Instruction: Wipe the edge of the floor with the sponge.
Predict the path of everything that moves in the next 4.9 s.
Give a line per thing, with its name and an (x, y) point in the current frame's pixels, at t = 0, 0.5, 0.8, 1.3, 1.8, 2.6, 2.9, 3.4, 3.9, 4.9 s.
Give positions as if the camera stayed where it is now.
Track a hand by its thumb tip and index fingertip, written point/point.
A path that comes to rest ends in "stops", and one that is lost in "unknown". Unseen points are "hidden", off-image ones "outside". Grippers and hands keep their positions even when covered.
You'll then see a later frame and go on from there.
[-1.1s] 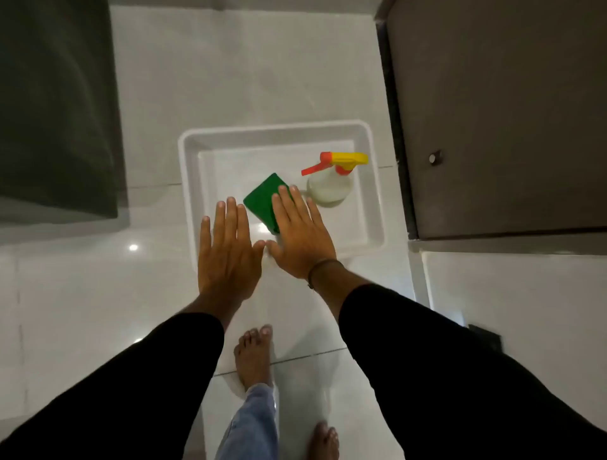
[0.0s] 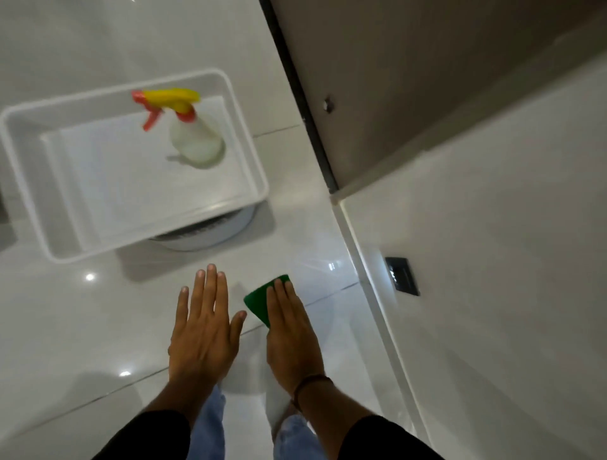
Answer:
green sponge: (270, 300) (323, 268) (324, 237) (330, 234) (336, 244) (368, 328) (378, 355) (357, 298) (354, 288) (331, 233)
left hand: (246, 309)/(221, 278) (296, 281)/(285, 259) (297, 265)/(285, 245) stops
right hand: (273, 331)/(278, 289) (330, 282)/(323, 260) (331, 251)/(323, 229) (325, 242)/(324, 224) (335, 254)/(333, 235) (359, 336)/(365, 322) (369, 360)/(374, 348) (345, 301)/(349, 284) (344, 297)/(348, 277) (323, 239)/(326, 221)

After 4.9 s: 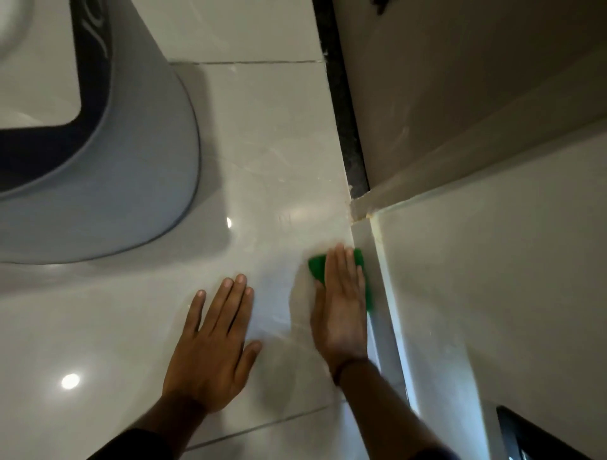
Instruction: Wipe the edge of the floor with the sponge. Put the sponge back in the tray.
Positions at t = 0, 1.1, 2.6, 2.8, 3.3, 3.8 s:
green sponge: (341, 275) (341, 265) outside hidden outside outside
left hand: (253, 334)/(242, 286) (252, 335)/(242, 285) outside unknown
right hand: (323, 285)/(334, 249) (328, 280)/(340, 249) outside unknown

